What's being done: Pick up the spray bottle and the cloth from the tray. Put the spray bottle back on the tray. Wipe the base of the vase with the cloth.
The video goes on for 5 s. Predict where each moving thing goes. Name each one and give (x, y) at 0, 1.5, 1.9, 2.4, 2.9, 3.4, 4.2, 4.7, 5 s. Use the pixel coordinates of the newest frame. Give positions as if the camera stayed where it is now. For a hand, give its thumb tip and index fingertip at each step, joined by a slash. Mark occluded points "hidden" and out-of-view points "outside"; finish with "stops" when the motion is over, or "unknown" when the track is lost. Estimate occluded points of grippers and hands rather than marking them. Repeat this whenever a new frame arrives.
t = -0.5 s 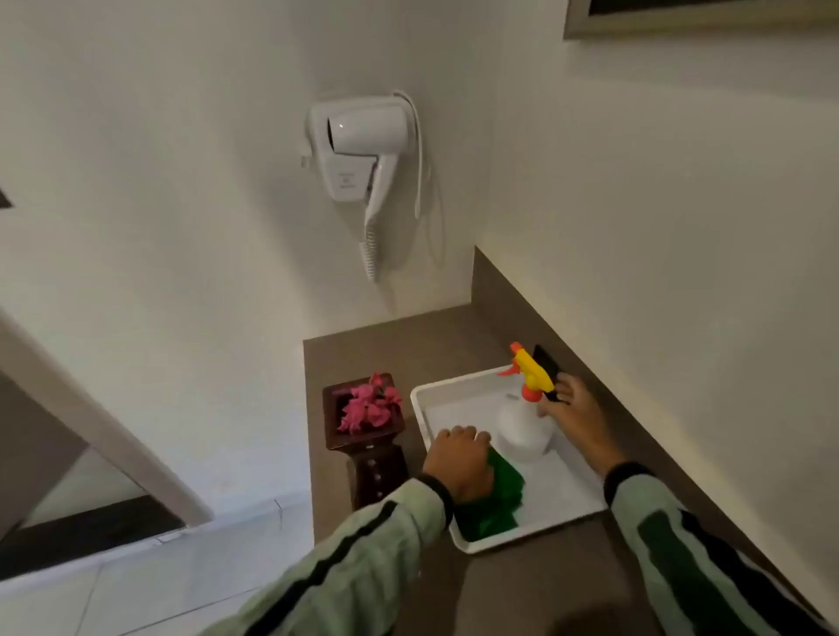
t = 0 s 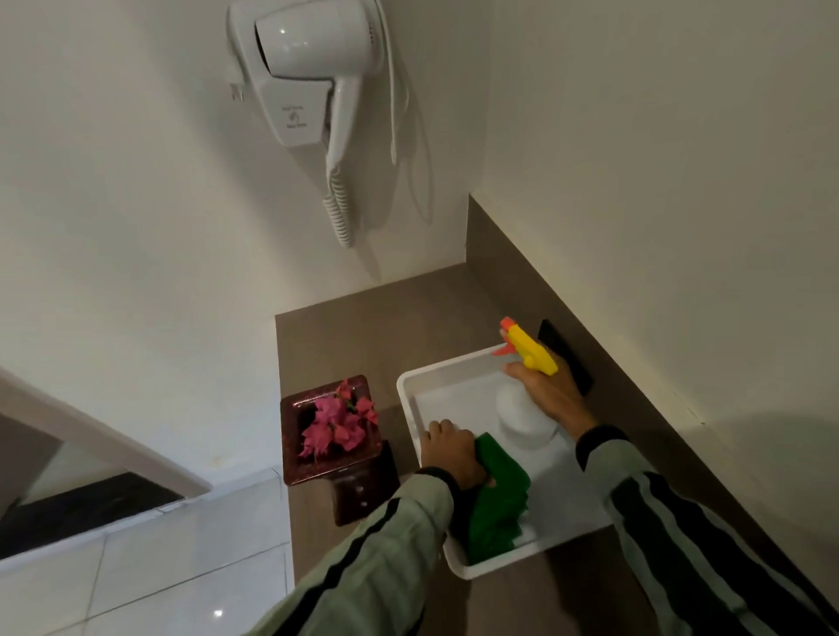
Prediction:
white spray bottle with yellow nozzle: (527, 400) (530, 542) (530, 426) (534, 417) stops
green cloth: (493, 498) outside outside outside (379, 491) (341, 521) (310, 523) (359, 499) (295, 528)
left hand: (492, 480)/(465, 446) outside outside outside (326, 470)/(303, 368) (328, 468)/(308, 372) stops
right hand: (508, 364)/(501, 320) (507, 447)/(517, 463) (520, 401)/(535, 394) outside (353, 510)/(410, 476) (283, 584)/(336, 514) (293, 552)/(340, 505) (316, 523)/(381, 485) (280, 563)/(311, 515)

